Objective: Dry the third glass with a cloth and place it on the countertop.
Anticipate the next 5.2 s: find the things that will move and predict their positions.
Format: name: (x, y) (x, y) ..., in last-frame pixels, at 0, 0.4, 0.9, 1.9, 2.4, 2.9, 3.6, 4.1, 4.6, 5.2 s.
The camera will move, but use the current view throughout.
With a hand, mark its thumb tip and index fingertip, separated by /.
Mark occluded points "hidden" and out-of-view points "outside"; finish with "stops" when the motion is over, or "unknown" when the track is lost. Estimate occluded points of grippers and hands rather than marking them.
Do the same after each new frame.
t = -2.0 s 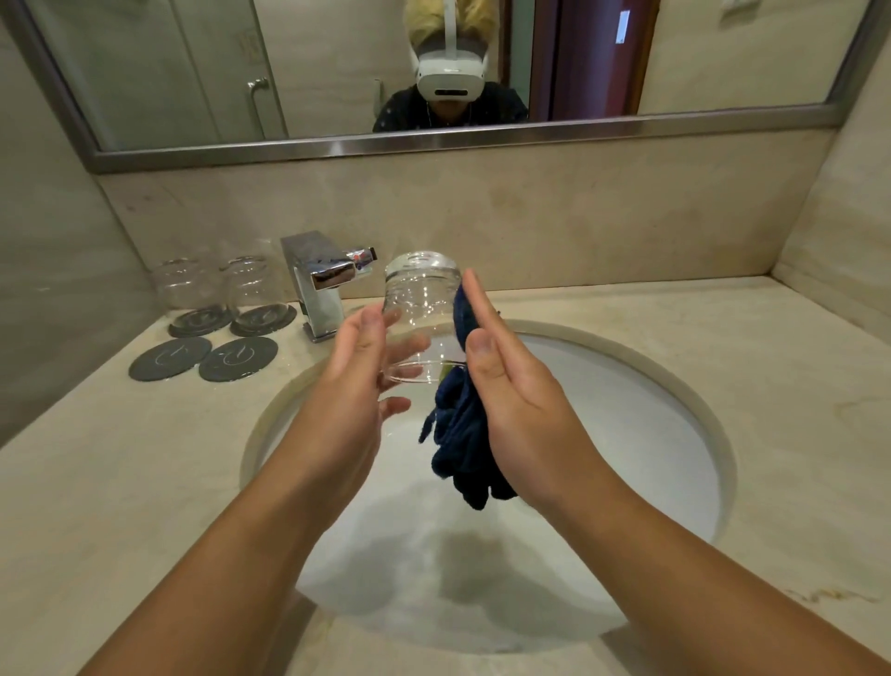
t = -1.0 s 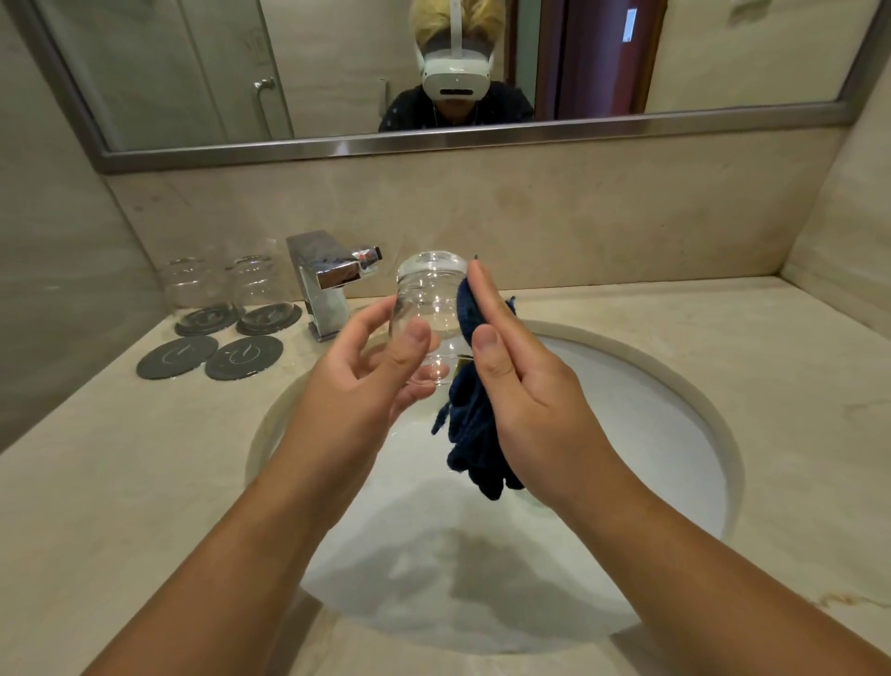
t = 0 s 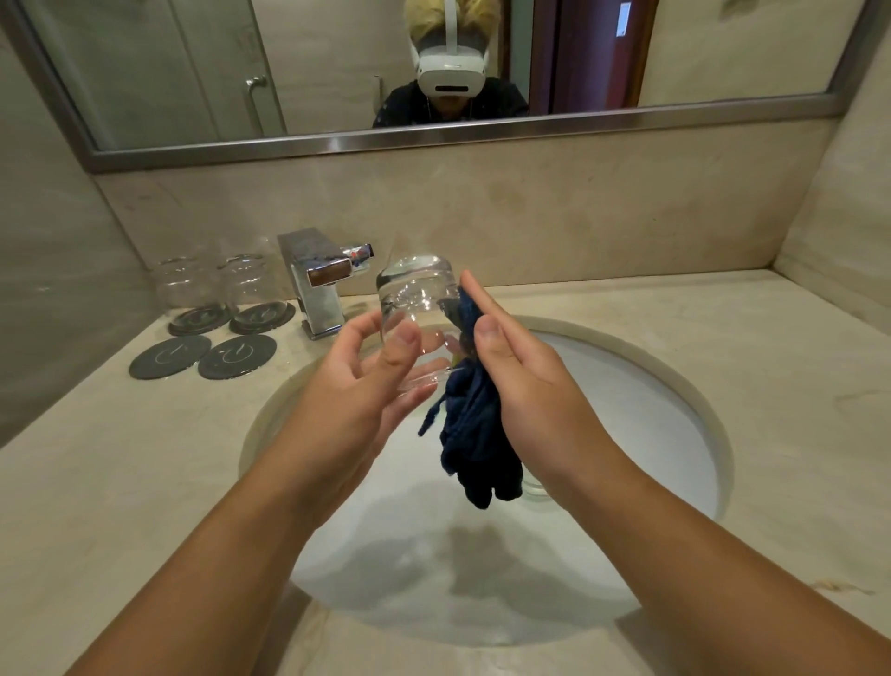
dark blue cloth: (475, 417) (467, 421) (458, 422) (472, 416) (463, 421) (466, 412) (457, 418) (463, 412) (473, 408) (476, 406)
left hand: (422, 321)/(409, 308) (423, 335)/(426, 320) (422, 326)/(418, 318) (389, 315)/(406, 312) (404, 302)/(416, 313) (401, 310)/(396, 298) (414, 302)/(426, 318) (397, 296)/(421, 319) (389, 314)/(420, 307) (397, 319)/(418, 306)
right hand: (473, 315)/(460, 268) (463, 324)/(450, 265) (454, 339)/(444, 274) (473, 317)/(458, 267) (461, 321)/(449, 261) (467, 324)/(455, 261) (459, 328)/(447, 261) (467, 318)/(455, 258) (482, 312)/(460, 264) (484, 310)/(454, 265)

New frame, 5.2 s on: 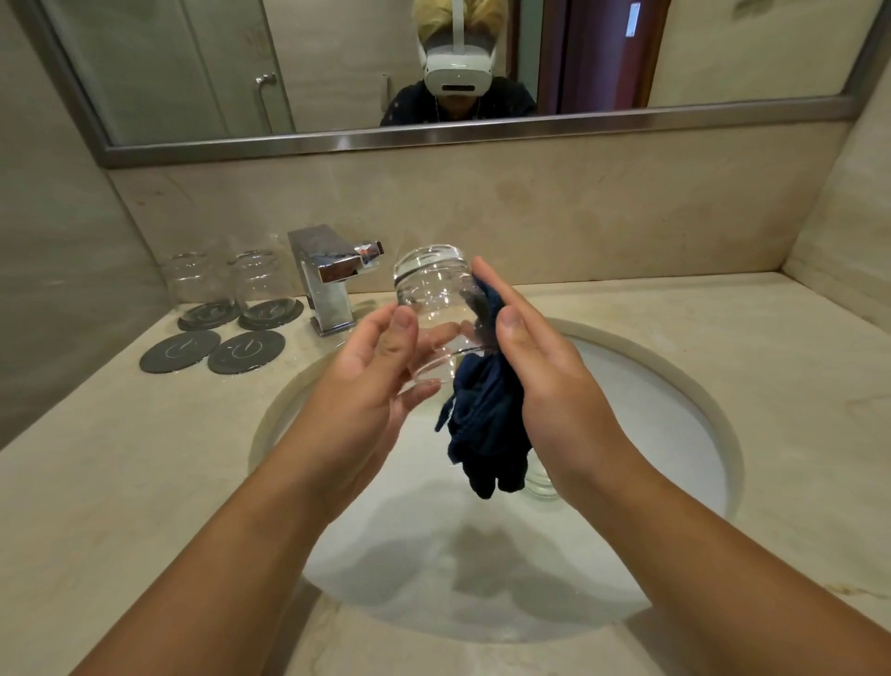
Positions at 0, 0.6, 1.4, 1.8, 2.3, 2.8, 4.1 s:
clear drinking glass: (441, 309) (430, 309) (441, 317) (435, 314) (445, 320) (448, 330) (432, 316)
dark blue cloth: (487, 404) (481, 402) (488, 403) (483, 411) (492, 405) (490, 412) (493, 424)
left hand: (411, 316)/(429, 304) (408, 314)/(445, 309) (408, 316)/(432, 317) (417, 320)/(436, 312) (414, 331)/(418, 310) (401, 331)/(415, 305) (428, 302)/(413, 306)
right hand: (497, 309)/(467, 263) (492, 313)/(462, 264) (498, 308)/(470, 266) (495, 309)/(463, 268) (502, 306)/(472, 266) (503, 310)/(469, 283) (453, 345)/(444, 329)

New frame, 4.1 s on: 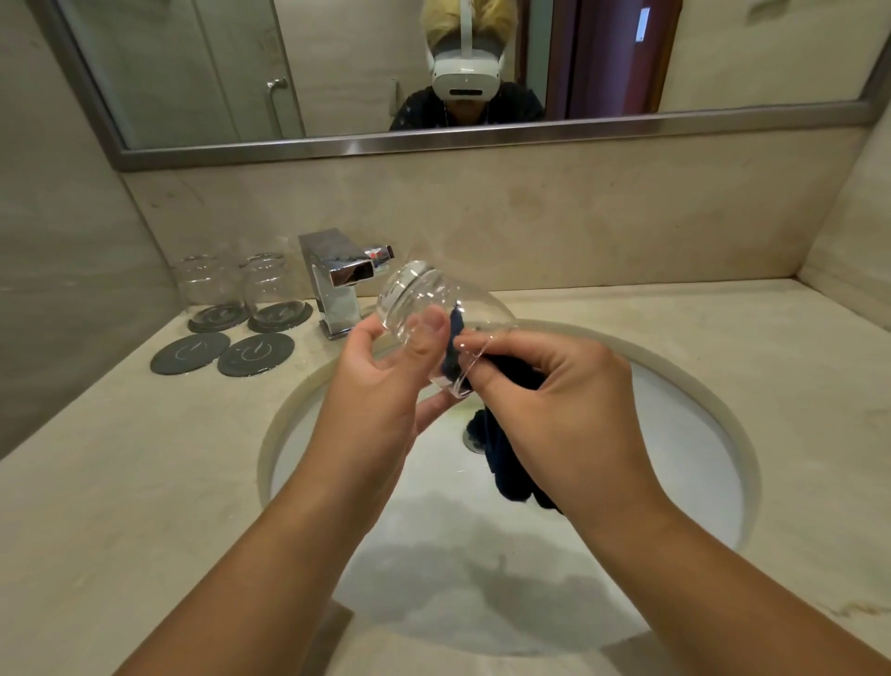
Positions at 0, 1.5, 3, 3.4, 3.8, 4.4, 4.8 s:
clear drinking glass: (444, 322) (462, 310) (459, 326) (458, 322) (445, 338) (450, 334) (456, 331)
dark blue cloth: (505, 432) (491, 460) (499, 467) (510, 472) (484, 485) stops
left hand: (442, 308)/(424, 311) (463, 337)/(449, 297) (482, 360)/(405, 270) (484, 367)/(414, 288) (473, 348)/(444, 328) (471, 352)/(418, 279) (472, 347)/(422, 269)
right hand: (465, 351)/(457, 335) (475, 406)/(422, 312) (466, 408)/(422, 331) (476, 406)/(430, 323) (455, 422)/(411, 356) (455, 418)/(409, 352) (453, 423)/(411, 345)

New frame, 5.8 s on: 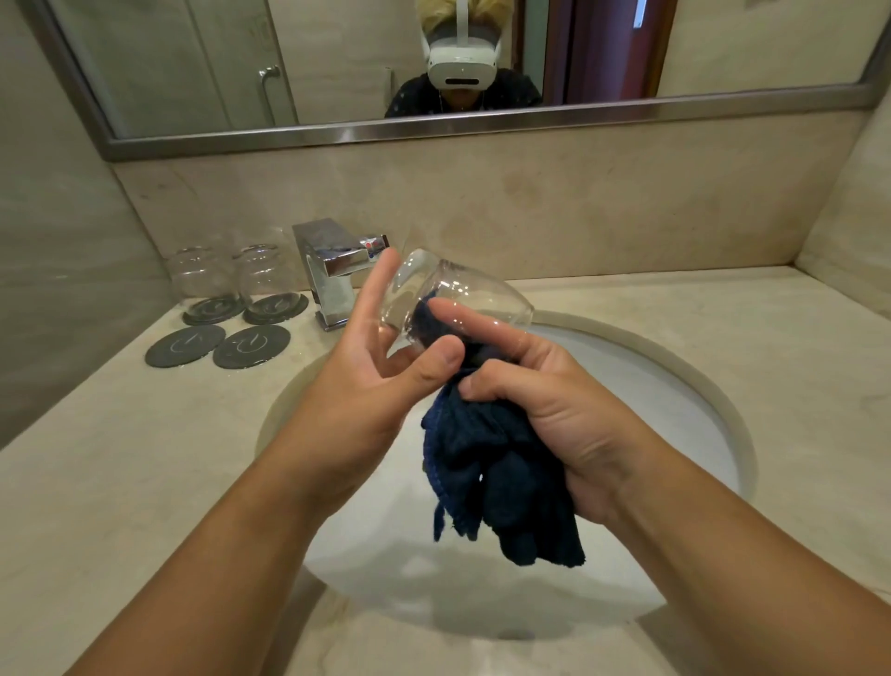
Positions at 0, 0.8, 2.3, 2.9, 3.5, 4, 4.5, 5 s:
clear drinking glass: (455, 309) (439, 327) (458, 318) (456, 320) (456, 317) (451, 322) (444, 326) (442, 320)
dark blue cloth: (496, 457) (486, 475) (496, 463) (498, 467) (497, 464) (492, 471) (483, 473) (479, 473)
left hand: (476, 357)/(416, 251) (456, 333)/(417, 277) (466, 366)/(416, 270) (461, 353)/(418, 277) (467, 348)/(415, 271) (467, 343)/(414, 283) (457, 331)/(425, 284) (466, 321)/(423, 274)
right hand: (451, 395)/(418, 310) (455, 418)/(399, 347) (456, 401)/(419, 328) (454, 405)/(413, 329) (459, 403)/(419, 328) (450, 408)/(412, 329) stops

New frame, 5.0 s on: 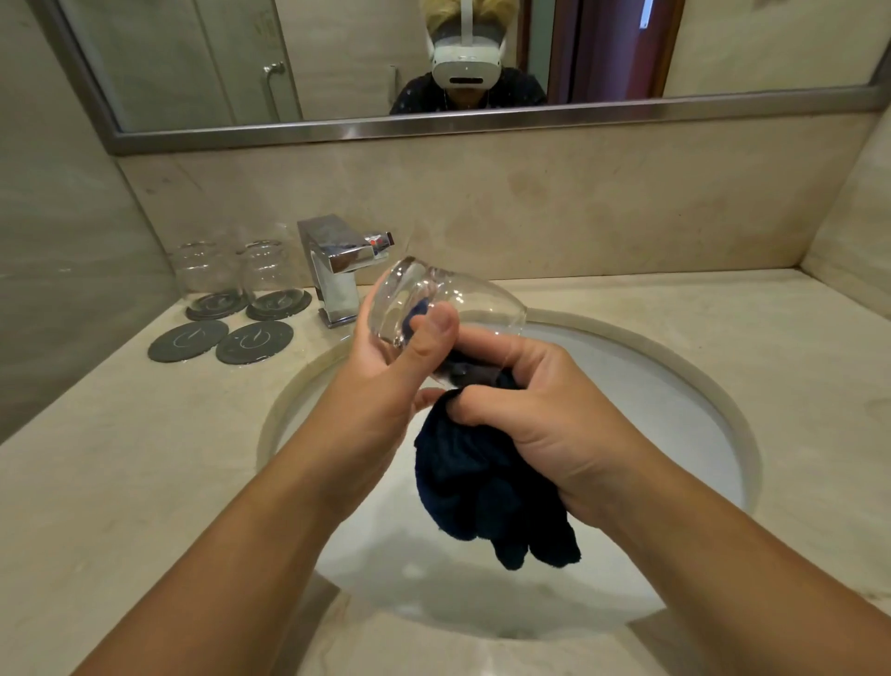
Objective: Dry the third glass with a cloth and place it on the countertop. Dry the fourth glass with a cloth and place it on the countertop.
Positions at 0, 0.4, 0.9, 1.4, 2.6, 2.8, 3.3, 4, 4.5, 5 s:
clear drinking glass: (448, 318) (459, 312) (456, 312) (452, 334) (281, 300) (202, 308) (155, 311) (184, 315) (168, 312) (175, 311)
dark blue cloth: (483, 471) (500, 461) (503, 450) (524, 424) (356, 391) (284, 391) (247, 360) (265, 370) (271, 372) (447, 372)
left hand: (473, 319)/(429, 271) (471, 323)/(429, 297) (471, 338)/(466, 277) (468, 378)/(438, 318) (270, 291)/(226, 271) (182, 293)/(139, 259) (153, 284)/(113, 256) (184, 295)/(150, 264) (166, 277)/(138, 247) (355, 353)/(354, 312)
right hand: (454, 409)/(413, 329) (464, 393)/(429, 305) (469, 387)/(435, 309) (496, 372)/(471, 310) (344, 327)/(296, 272) (270, 330)/(214, 283) (245, 308)/(196, 276) (260, 323)/(221, 291) (269, 324)/(226, 296) (445, 331)/(392, 289)

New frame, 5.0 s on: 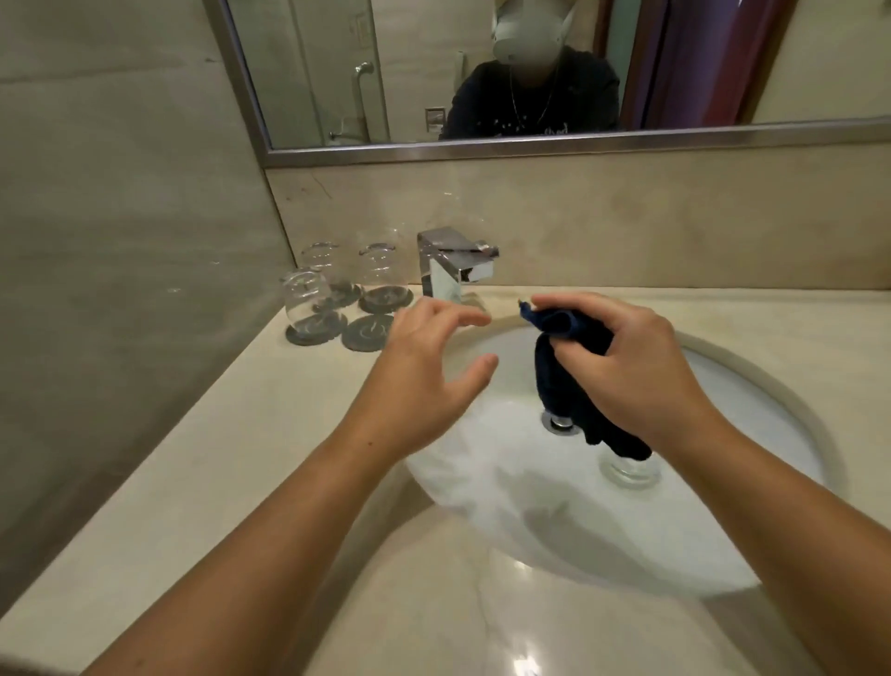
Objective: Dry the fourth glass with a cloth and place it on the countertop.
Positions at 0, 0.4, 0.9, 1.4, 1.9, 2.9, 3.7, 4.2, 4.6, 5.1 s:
dark blue cloth: (572, 378) (697, 399) (708, 381) (710, 382) (687, 394) (667, 412) (697, 400) (643, 422) stops
clear drinking glass: (632, 457) (632, 457) (656, 454) (588, 369) (618, 372) (589, 387) (625, 379) (585, 349) stops
left hand: (490, 356)/(486, 320) (618, 427)/(598, 374) (681, 477)/(641, 432) (625, 365)/(573, 336) (621, 373)/(586, 342) (625, 410)/(596, 341) (654, 420)/(619, 338) (622, 347)/(581, 338) (609, 340)/(579, 334) (610, 341)/(561, 332)
right hand: (569, 342)/(532, 307) (703, 351)/(692, 310) (724, 329)/(735, 314) (748, 342)/(732, 318) (674, 329)/(656, 316) (658, 342)/(623, 333) (692, 321)/(655, 345) (637, 345)/(627, 298) stops

